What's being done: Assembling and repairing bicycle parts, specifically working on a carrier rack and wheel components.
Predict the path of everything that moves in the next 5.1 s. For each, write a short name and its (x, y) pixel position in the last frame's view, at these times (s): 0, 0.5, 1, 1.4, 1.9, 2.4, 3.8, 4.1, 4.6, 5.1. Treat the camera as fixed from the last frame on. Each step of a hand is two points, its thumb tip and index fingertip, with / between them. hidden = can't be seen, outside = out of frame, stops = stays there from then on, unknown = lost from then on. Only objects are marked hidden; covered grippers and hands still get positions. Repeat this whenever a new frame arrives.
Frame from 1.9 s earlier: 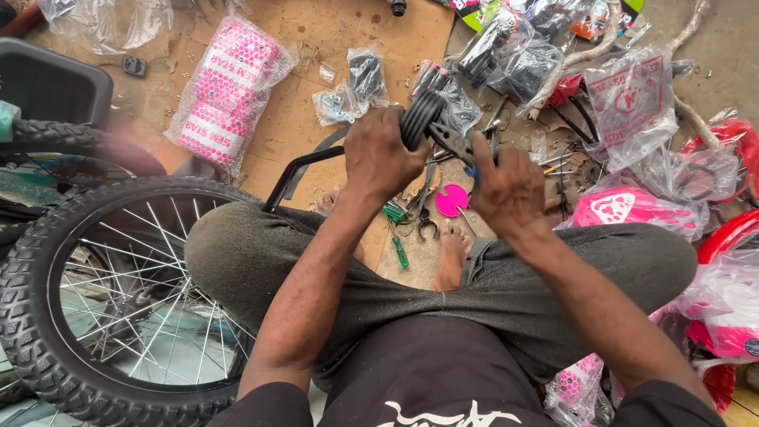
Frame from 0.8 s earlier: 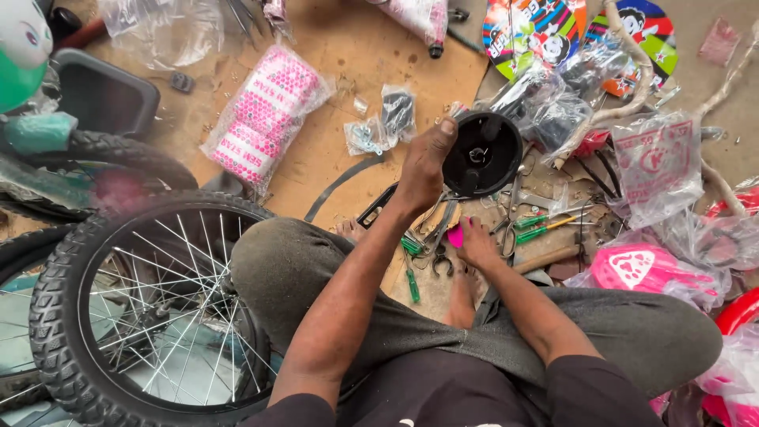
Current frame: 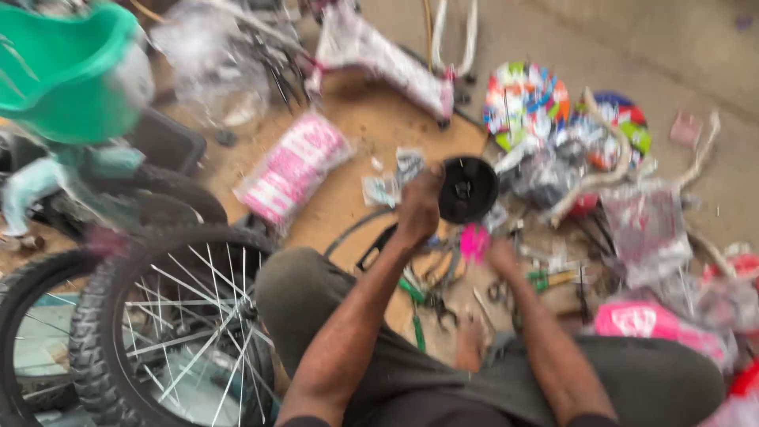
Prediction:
black training wheel with bracket: (466, 190) (458, 201) (453, 201) (453, 197) (459, 193) (472, 185) (462, 228) (462, 232) (462, 232) (451, 214)
pink notched wheel cap: (473, 243) (502, 177) (471, 192) (461, 197) (466, 194) (480, 186) (467, 250) (467, 254) (465, 253) (457, 223)
left hand: (437, 169)/(441, 178) (446, 161)/(440, 197) (444, 160)/(442, 195) (461, 184)/(444, 192) (465, 188)/(451, 180) (475, 188)/(459, 167) (467, 248)/(462, 207) (470, 253)/(467, 213) (468, 238)/(462, 213) (448, 208)/(438, 193)
right hand: (483, 240)/(493, 237) (518, 195)/(515, 189) (477, 207)/(482, 196) (478, 221)/(474, 187) (474, 218)/(478, 179) (488, 203)/(503, 171) (477, 240)/(495, 229) (474, 243)/(482, 200) (467, 236)/(476, 208) (461, 239)/(462, 212)

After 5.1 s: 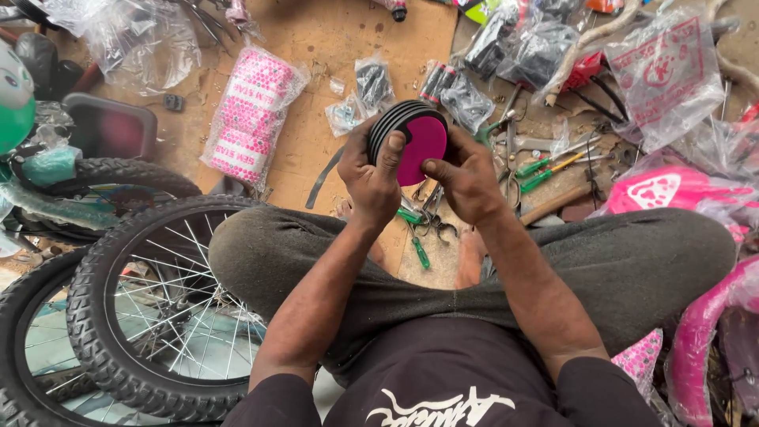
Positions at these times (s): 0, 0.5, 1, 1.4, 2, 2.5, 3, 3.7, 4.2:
black training wheel with bracket: (408, 140) (419, 175) (406, 163) (399, 159) (404, 159) (415, 168) (407, 161) (401, 150) (404, 154)
pink notched wheel cap: (416, 148) (422, 192) (413, 183) (410, 179) (418, 176) (417, 188) (408, 185) (406, 177) (410, 176)
left hand: (395, 137)/(386, 120) (419, 175)/(416, 140) (389, 185)/(397, 141) (386, 172)/(392, 140) (418, 198)/(402, 142) (438, 201)/(412, 149) (389, 172)/(397, 144) (393, 150)/(396, 144) (407, 154)/(406, 151)
right hand: (427, 164)/(426, 131) (433, 181)/(428, 134) (433, 177)/(446, 150) (434, 165)/(437, 150) (436, 164)/(446, 150) (437, 174)/(429, 134) (419, 174)/(417, 129) (418, 157)/(419, 145) (428, 161)/(433, 147)

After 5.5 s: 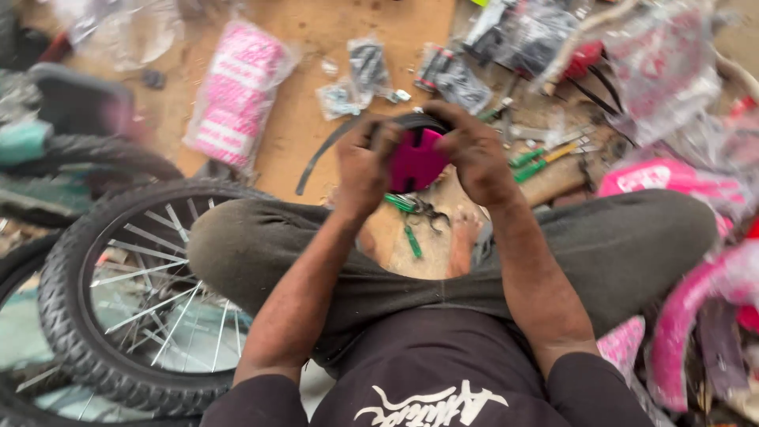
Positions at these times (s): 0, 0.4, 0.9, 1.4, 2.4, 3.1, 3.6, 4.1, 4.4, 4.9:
black training wheel with bracket: (412, 148) (484, 146) (723, 359) (630, 322) (589, 262) (589, 262) hidden hidden hidden hidden
pink notched wheel cap: (414, 160) (480, 163) (729, 378) (632, 332) (590, 266) (590, 266) hidden hidden hidden hidden
small clear bag of dark parts: (463, 85) (463, 85) (463, 85) (463, 85) (463, 85) (463, 85) (463, 85) (463, 85) (463, 85) (440, 51)
left hand: (397, 127)/(397, 129) (423, 101)/(441, 82) (452, 83)/(446, 88) (428, 68)/(433, 68) (418, 57)/(421, 57) (352, 59)/(341, 62) (114, 121)/(132, 86) unknown
right hand: (454, 121)/(432, 106) (618, 190)/(621, 151) outside (683, 320)/(697, 310) outside (612, 315)/(637, 318) (642, 213)/(681, 192) (592, 107)/(592, 93) (482, 85)/(485, 66) (444, 65)/(447, 55)

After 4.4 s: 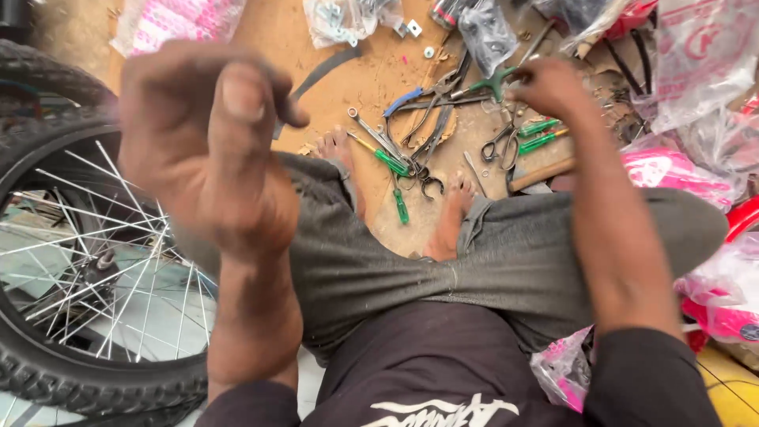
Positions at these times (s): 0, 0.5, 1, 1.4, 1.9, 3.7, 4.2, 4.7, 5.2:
small clear bag of dark parts: (487, 36) (468, 29) (469, 14) (466, 45) (400, 134) stops
pink dotted cushion in bubble wrap: (184, 21) (184, 21) (184, 21) (184, 21) (184, 21) (184, 21) (168, 6) (138, 17) (64, 101)
left hand: (234, 91)/(245, 86) (257, 65)/(254, 68) (249, 67)/(248, 68) (239, 95)/(248, 104) (248, 138)/(259, 144) outside (189, 62)/(156, 45) (187, 58)/(173, 54) outside
right hand: (511, 96)/(520, 71) (471, 52)/(478, 40) (495, 21)/(494, 21) (491, 61)/(493, 48) (490, 118)/(493, 105) (686, 285)/(686, 273) unknown

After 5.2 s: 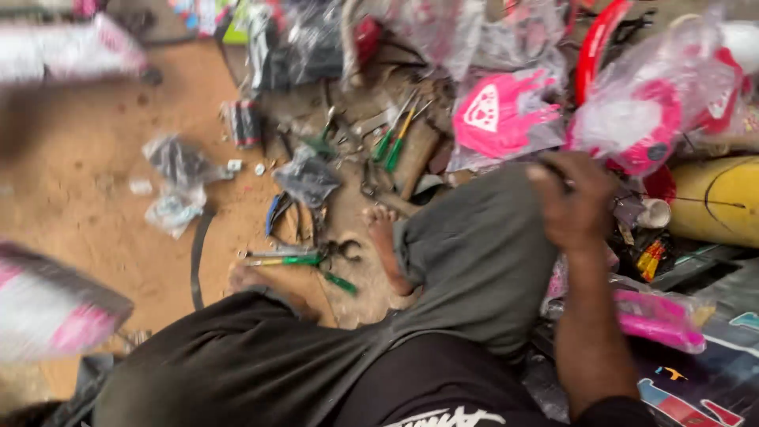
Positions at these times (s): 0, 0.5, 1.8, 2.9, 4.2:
pink dotted cushion in bubble wrap: (53, 302) (280, 131) (271, 201) (371, 241) (371, 241)
black metal carrier rack: (522, 42) hidden (648, 68) (386, 92) (487, 78)
clear plastic sleeve: (522, 42) hidden (648, 68) (386, 115) (208, 168)
left hand: (109, 127)/(95, 128) (242, 98)/(210, 63) (298, 206)/(269, 175) (369, 216)/(328, 173) (125, 228)/(138, 217)
right hand: (537, 165)/(545, 159) (440, 199)/(432, 112) (577, 82)/(590, 71) (431, 125)/(429, 97) (638, 59)/(609, 56)

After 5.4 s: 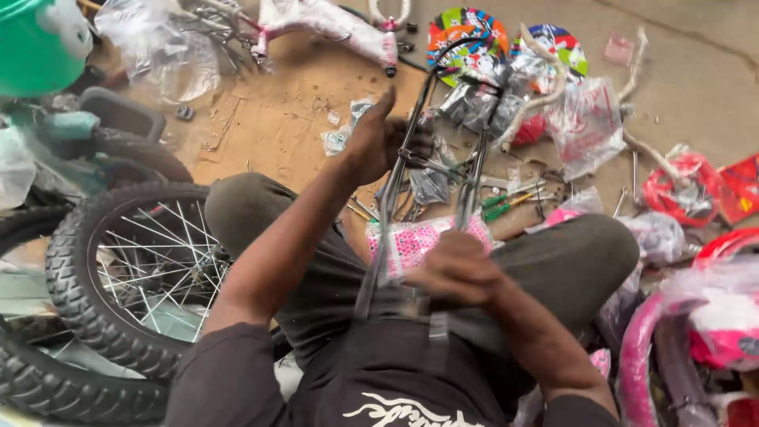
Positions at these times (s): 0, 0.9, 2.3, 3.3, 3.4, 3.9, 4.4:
black metal carrier rack: (441, 172) (440, 134) (443, 159) (411, 125) (407, 120) (428, 94) (408, 108)
left hand: (395, 94)/(427, 133) (375, 99)/(411, 118) (392, 117)/(422, 141) (407, 102)/(399, 120) (422, 107)/(409, 116) (404, 85)/(403, 95) (399, 111)/(402, 108)
right hand: (410, 295)/(410, 271) (448, 175)/(449, 160) (468, 135)/(460, 145) (483, 204)/(485, 199) (456, 222)/(457, 217) (428, 215)/(438, 216) (431, 218)/(430, 223)

